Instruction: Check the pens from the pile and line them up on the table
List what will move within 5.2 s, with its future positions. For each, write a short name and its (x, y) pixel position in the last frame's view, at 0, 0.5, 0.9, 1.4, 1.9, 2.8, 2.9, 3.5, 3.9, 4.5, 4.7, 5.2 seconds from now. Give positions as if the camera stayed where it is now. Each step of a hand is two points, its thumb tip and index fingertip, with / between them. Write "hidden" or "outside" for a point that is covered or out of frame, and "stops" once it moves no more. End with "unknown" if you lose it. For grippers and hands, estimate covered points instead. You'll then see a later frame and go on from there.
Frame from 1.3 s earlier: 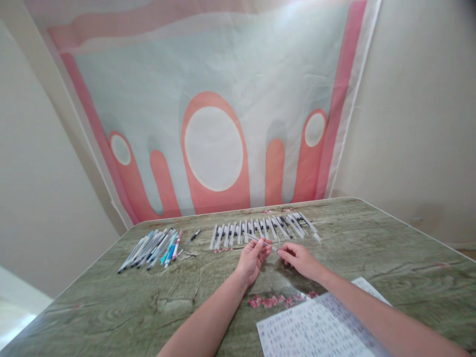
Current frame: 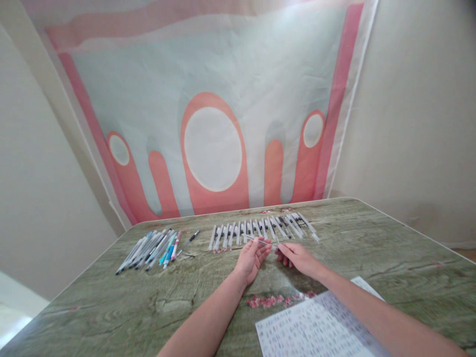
clear pen barrel: (258, 240) (258, 240) (254, 240) (245, 237) (252, 233) (313, 242) (314, 241) (317, 238) (321, 250) (318, 249) (318, 248) (324, 255)
thin pen refill: (272, 245) (272, 245) (271, 246) (281, 252) (320, 243) (331, 251) (332, 251) (335, 243) (328, 248) stops
left hand: (258, 240)/(262, 240) (259, 240)/(263, 240) (257, 239)/(260, 242) (246, 235)/(250, 237) (262, 241)/(265, 243) (322, 251)/(311, 239) (322, 251)/(313, 241) (325, 247)/(314, 237) (317, 255)/(317, 246) (325, 261)/(317, 246) (324, 261)/(316, 245) (315, 252)/(316, 242)
right hand: (280, 247)/(279, 257) (279, 250)/(280, 257) (282, 251)/(279, 250) (297, 258)/(300, 263) (339, 256)/(343, 259) (347, 270)/(350, 269) (347, 270)/(350, 269) (331, 243)/(335, 247) (320, 240)/(323, 242) (317, 237)/(321, 242) (322, 241)/(326, 246) (327, 247)/(329, 250)

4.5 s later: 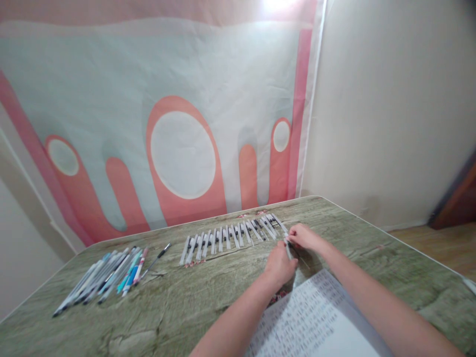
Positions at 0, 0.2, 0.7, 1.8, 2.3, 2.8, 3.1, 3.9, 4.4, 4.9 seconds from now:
clear pen barrel: (289, 251) (289, 250) (294, 255) (301, 243) (296, 244) (295, 243) (295, 243) (303, 250) stops
left hand: (295, 261)/(288, 247) (295, 261)/(287, 247) (286, 254)/(287, 244) (281, 256)/(282, 246) (281, 257)/(283, 247) (281, 256)/(282, 247) (279, 252)/(282, 246) (290, 238)/(290, 239) (256, 255)/(259, 255) (141, 264)/(140, 266)
right hand: (288, 238)/(292, 243) (293, 242)/(296, 246) (297, 247)/(299, 250) (303, 246)/(310, 250) (298, 245)/(308, 250) (296, 246)/(305, 250) (294, 243)/(304, 248) (298, 241)/(304, 246) (296, 239)/(302, 244) (254, 271)/(257, 278)

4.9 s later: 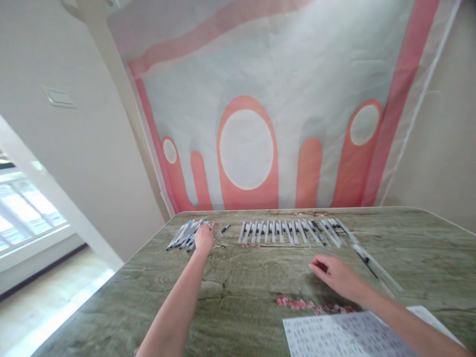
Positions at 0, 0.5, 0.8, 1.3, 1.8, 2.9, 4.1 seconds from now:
black-grip pen: (224, 230) (224, 230) (240, 222) (321, 260) (321, 272) stops
black pen cap: hidden hidden hidden (330, 246) hidden (344, 242) (344, 245)
left hand: (212, 230)/(211, 231) (222, 234)/(221, 233) (239, 228)/(239, 227) (323, 265)/(320, 264) (329, 250)/(330, 260) (325, 259)/(326, 254) (324, 257)/(324, 254)
right hand: (312, 266)/(315, 273) (308, 271)/(309, 277) (308, 269)/(310, 274) (335, 242)/(329, 245) (329, 244)/(325, 248) (343, 231)/(339, 231) (347, 247)/(348, 247)

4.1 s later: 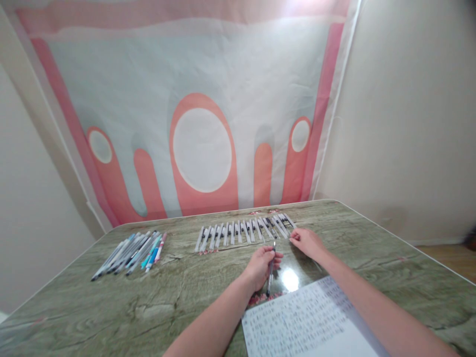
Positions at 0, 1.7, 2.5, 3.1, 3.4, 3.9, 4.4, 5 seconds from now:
right hand: (292, 239)/(293, 240) (276, 242)/(277, 237) (276, 242)/(275, 236) (279, 238)/(277, 232) (289, 230)/(288, 228) (294, 246)/(297, 244) (297, 248)/(299, 245) (278, 241)/(277, 246)

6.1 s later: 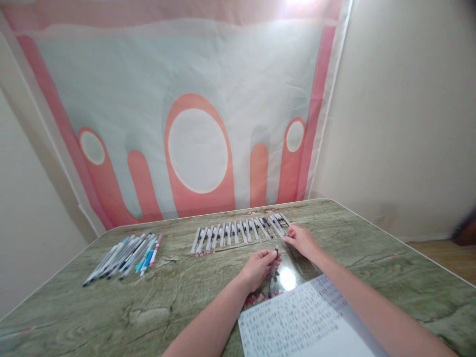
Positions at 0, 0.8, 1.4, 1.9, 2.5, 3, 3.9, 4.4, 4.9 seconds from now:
black-grip pen: (273, 271) (288, 257) (297, 257) (297, 259) (297, 259) (297, 259) hidden hidden hidden
pink and white pen: (155, 251) (155, 251) (155, 251) (155, 251) (154, 246) (184, 247) (267, 249) (262, 252) (262, 252)
handwritten paper sheet: (302, 320) (302, 320) (302, 320) (302, 320) (302, 320) (322, 323) (289, 334) stops
left hand: (276, 253)/(280, 257) (287, 242)/(284, 249) (282, 253)/(282, 258) (208, 244)/(211, 244) (159, 252)/(152, 254) unknown
right hand: (285, 238)/(288, 235) (291, 258)/(295, 259) (296, 259)/(298, 258) (288, 255)/(293, 256) (265, 272)/(269, 276) outside/(248, 332) (276, 235)/(273, 242) (274, 239)/(268, 240) (271, 240)/(270, 244)

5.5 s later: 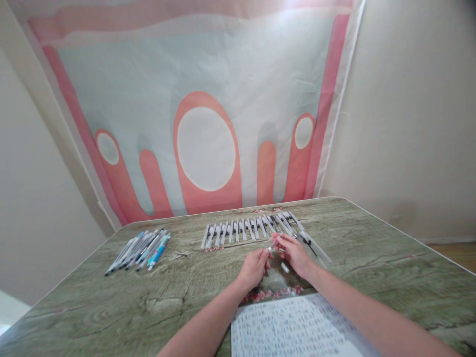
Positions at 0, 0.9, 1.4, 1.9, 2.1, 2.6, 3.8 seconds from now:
pink and white pen: (270, 249) (270, 251) (270, 250) (270, 250) (269, 252) (267, 258) (274, 264)
pink pen tip with refill: hidden hidden hidden hidden (278, 241) (288, 234) (290, 232)
left hand: (268, 251)/(273, 260) (269, 251)/(274, 263) (269, 252)/(273, 263) (269, 252)/(273, 263) (268, 252)/(273, 263) (272, 262)/(270, 265) (281, 264)/(280, 262)
right hand: (279, 238)/(274, 237) (277, 241)/(277, 235) (278, 241)/(278, 233) (277, 240)/(277, 233) (281, 236)/(281, 228) (293, 225)/(295, 220) (288, 237)/(288, 231)

